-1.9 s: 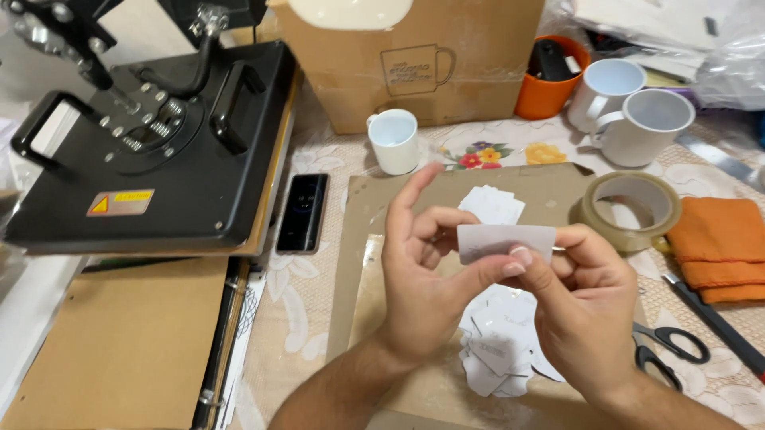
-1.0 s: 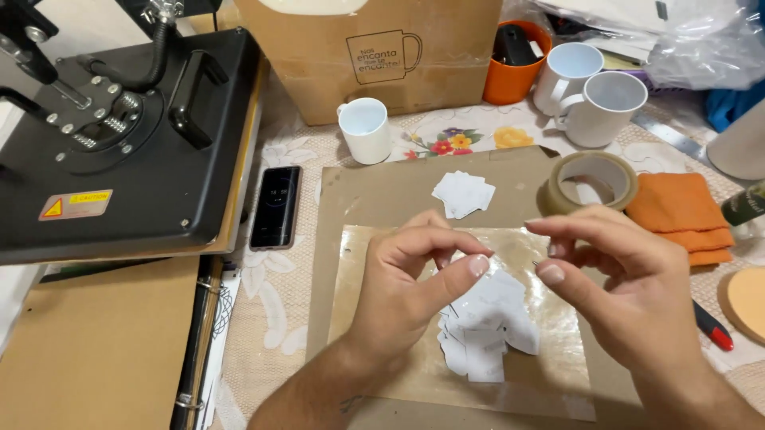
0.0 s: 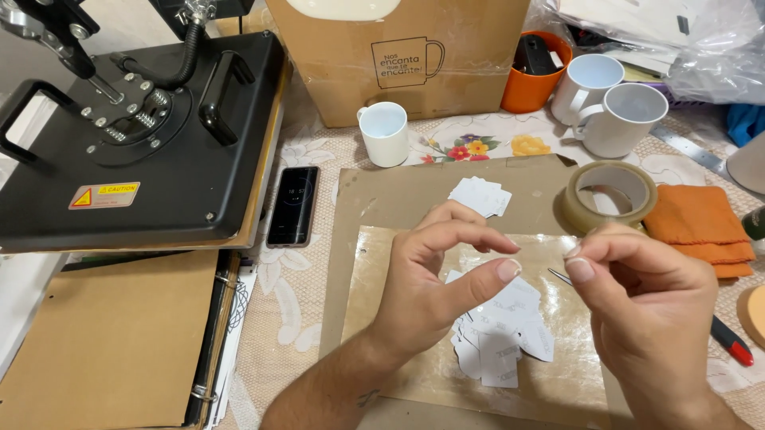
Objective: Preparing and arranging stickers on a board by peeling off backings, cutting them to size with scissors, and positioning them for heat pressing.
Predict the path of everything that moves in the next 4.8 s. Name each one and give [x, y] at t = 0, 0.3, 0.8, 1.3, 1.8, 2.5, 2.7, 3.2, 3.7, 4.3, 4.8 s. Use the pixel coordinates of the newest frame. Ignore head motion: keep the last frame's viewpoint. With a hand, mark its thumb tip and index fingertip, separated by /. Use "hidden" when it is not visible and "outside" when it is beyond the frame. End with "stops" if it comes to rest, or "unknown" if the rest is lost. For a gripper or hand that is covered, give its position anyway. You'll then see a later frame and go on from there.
black-handled scissors: [561, 277] [561, 277] [611, 307] [634, 359] [561, 340] [568, 303] [558, 301] [556, 319] [672, 328] stops
small piece of clear tape: [544, 248] [535, 254] [516, 248] [533, 256] [538, 270] [499, 240] [501, 246] [515, 265] [438, 200] [375, 204] [374, 204]
left hand: [515, 269]/[512, 251] [520, 266]/[513, 261] [504, 253]/[501, 251] [515, 265]/[524, 257] [522, 270]/[530, 265] [492, 251]/[487, 235] [499, 256]/[475, 186] [514, 261]/[499, 197] [427, 205]/[360, 137] [353, 216]/[263, 146] [350, 217]/[258, 145]
right hand: [572, 261]/[580, 259] [571, 273]/[572, 259] [633, 350]/[621, 309] [584, 399]/[595, 335] [517, 389]/[537, 350] [529, 305]/[573, 305] [555, 293]/[578, 300] [544, 333]/[569, 317] [607, 316]/[590, 296] [465, 204]/[477, 189] [459, 208]/[476, 186]

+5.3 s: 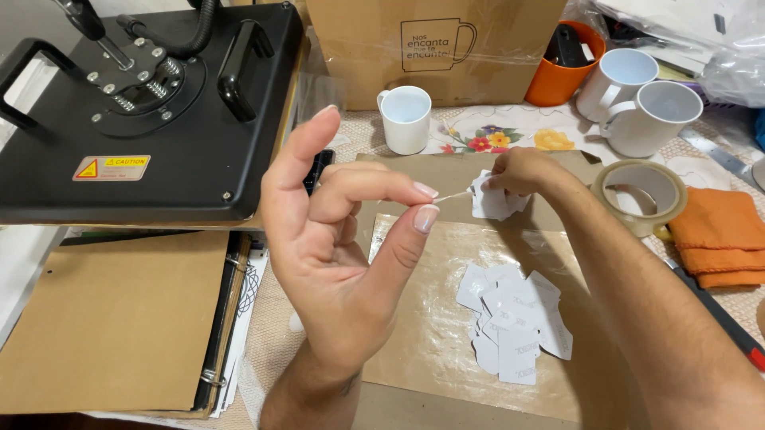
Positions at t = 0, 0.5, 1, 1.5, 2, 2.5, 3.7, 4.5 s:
white paper-backed rectangular sticker: [490, 192] [497, 188] [561, 175] [578, 187] [584, 193] [561, 223] [527, 352] [527, 352]
small piece of clear tape: [452, 196] [488, 202] [586, 199] hidden hidden hidden hidden hidden
left hand: [424, 208]/[328, 121] [470, 209]/[412, 139] [560, 243]/[500, 146] [562, 238]/[505, 144] [554, 229]/[483, 137] [505, 192]/[460, 131] [485, 207]/[479, 195] [471, 225]/[478, 206]
right hand: [484, 184]/[495, 181] [503, 173]/[511, 183] [616, 182]/[607, 200] [630, 197]/[621, 213] [618, 196]/[637, 226] [588, 229]/[612, 232] [680, 207]/[697, 199] [709, 197]/[725, 199]

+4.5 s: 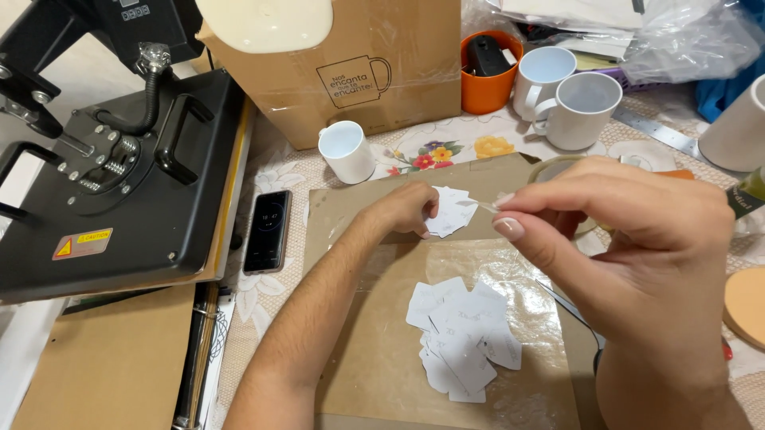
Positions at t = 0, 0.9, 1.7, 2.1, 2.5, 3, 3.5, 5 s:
small white-backed dark sticker: hidden [433, 189] [407, 194] [388, 198] [410, 215] [407, 219] [407, 233] [408, 235]
blue sticker with white back: hidden hidden [422, 192] [446, 162] [470, 191] [452, 203] stops
bunch of green and multicolored stickers: hidden hidden [399, 218] [424, 180] [466, 215] hidden hidden hidden
left hand: [425, 239]/[428, 220] [418, 196]/[431, 191] [409, 208]/[404, 175] [388, 199]/[382, 191] [406, 236]/[402, 232] [396, 248]/[365, 225] [376, 248]/[359, 176] [397, 262]/[399, 221]
right hand: [500, 211]/[512, 212] [496, 197]/[498, 153] [424, 201]/[418, 140] [449, 168]/[453, 116] [470, 208]/[476, 154] [430, 222]/[436, 152] [427, 234]/[440, 161] [417, 240]/[427, 238]

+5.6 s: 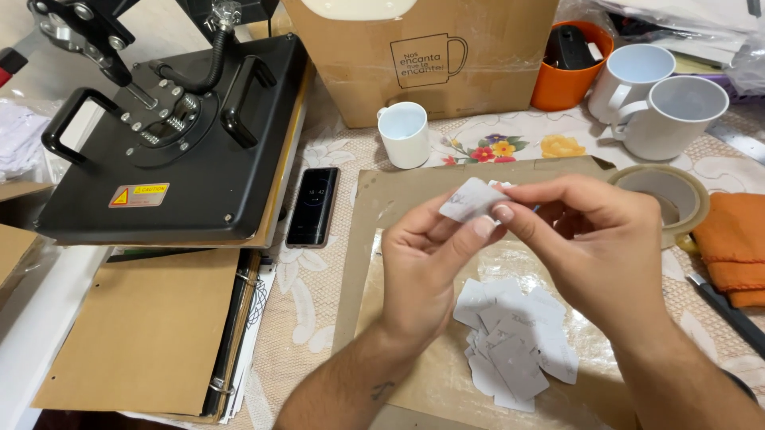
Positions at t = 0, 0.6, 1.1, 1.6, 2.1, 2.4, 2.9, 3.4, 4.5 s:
black-handled scissors: [612, 314] [612, 314] [612, 314] [612, 314] [612, 314] [612, 314] [636, 331] [683, 370] [541, 366]
small white-backed dark sticker: [473, 203] [462, 261] [444, 267] stops
small piece of clear tape: hidden hidden hidden hidden [430, 146] [472, 205] [492, 240] [497, 261] [512, 284]
left hand: [486, 225]/[481, 189] [466, 253]/[457, 256] [403, 155]/[402, 140] [418, 138]/[417, 139] [386, 134]/[402, 142] [449, 212]/[455, 200] [487, 250]/[482, 247] [491, 269]/[485, 266] [493, 285]/[508, 280]
right hand: [499, 210]/[504, 194] [551, 188]/[552, 182] [464, 147]/[464, 153] [445, 130]/[452, 136] [441, 143]/[445, 138] [488, 211]/[489, 221] [616, 356]/[632, 306] [709, 416]/[701, 366] [502, 422]/[525, 375]

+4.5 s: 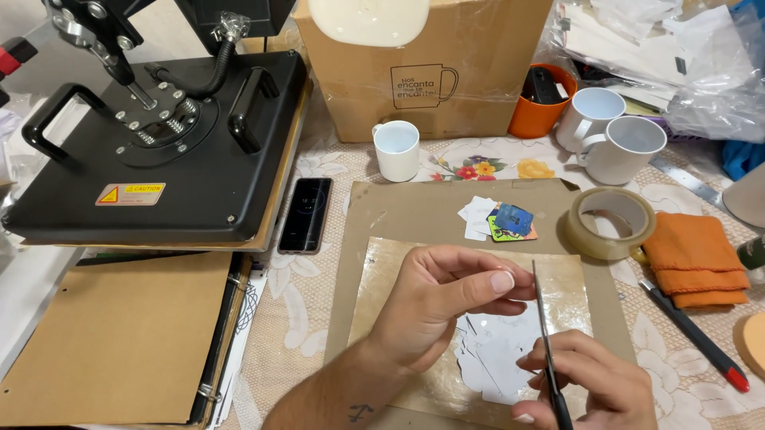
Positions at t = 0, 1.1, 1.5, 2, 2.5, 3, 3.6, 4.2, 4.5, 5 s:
black-handled scissors: [549, 352] [554, 354] [549, 326] [547, 325] [630, 358] stops
blue sticker with white back: [514, 219] [514, 219] [514, 219] [514, 219] [514, 219] [507, 220] [509, 219] [518, 245] [522, 263] [536, 263]
small piece of clear tape: [525, 278] [528, 278] [512, 269] [511, 271] [484, 254] [468, 256] [465, 256] [492, 267] hidden hidden
left hand: [509, 280]/[520, 276] [515, 280]/[523, 281] [502, 270]/[445, 161] [506, 269]/[469, 173] [475, 255]/[420, 174] [455, 262]/[394, 183] [451, 260]/[389, 181] [477, 273]/[465, 208] [502, 270]/[458, 188] [500, 268]/[479, 201]
right hand: [508, 410]/[525, 369] [511, 396]/[535, 355] [542, 322]/[560, 324] [532, 343]/[558, 319] [573, 300]/[557, 281] [505, 237]/[507, 210] [510, 231]/[517, 216] [519, 269]/[532, 255] [534, 285]/[531, 288] [550, 264]/[547, 230]

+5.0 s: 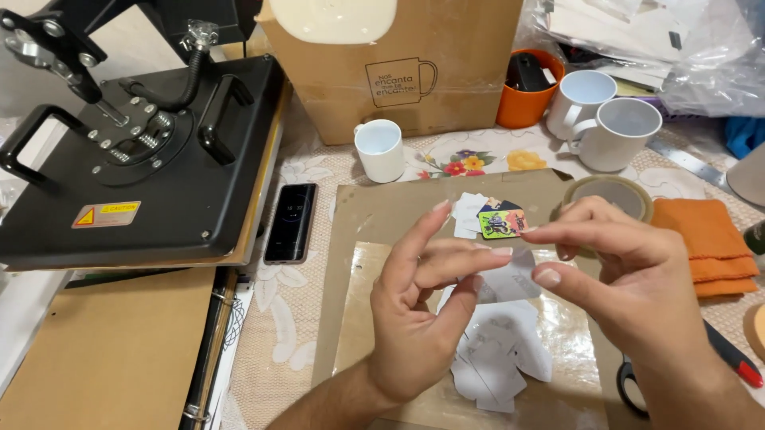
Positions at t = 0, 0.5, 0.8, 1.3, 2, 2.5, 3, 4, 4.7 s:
black-handled scissors: [628, 376] [628, 376] [628, 376] [628, 376] [628, 376] [628, 376] [620, 354] [614, 335] [658, 344]
blue sticker with white back: [504, 277] [509, 271] [493, 264] [493, 268] [492, 289] [492, 354] stops
glossy tan sheet: [464, 344] [464, 344] [464, 344] [464, 344] [464, 344] [464, 344] [464, 344] [464, 344] [509, 332]
left hand: [477, 278]/[447, 207] [484, 278]/[416, 193] [477, 272]/[386, 179] [481, 285]/[380, 189] [467, 267]/[428, 192] [476, 282]/[488, 247] [459, 253]/[464, 228] [470, 271]/[467, 267] [473, 272]/[475, 271]
right hand: [532, 270]/[527, 233] [542, 257]/[553, 263] [512, 288]/[523, 290] [507, 281]/[523, 288] [511, 272]/[509, 276] [516, 268]/[503, 242] [530, 262]/[533, 267] [622, 378]/[622, 340] [669, 385]/[670, 343]

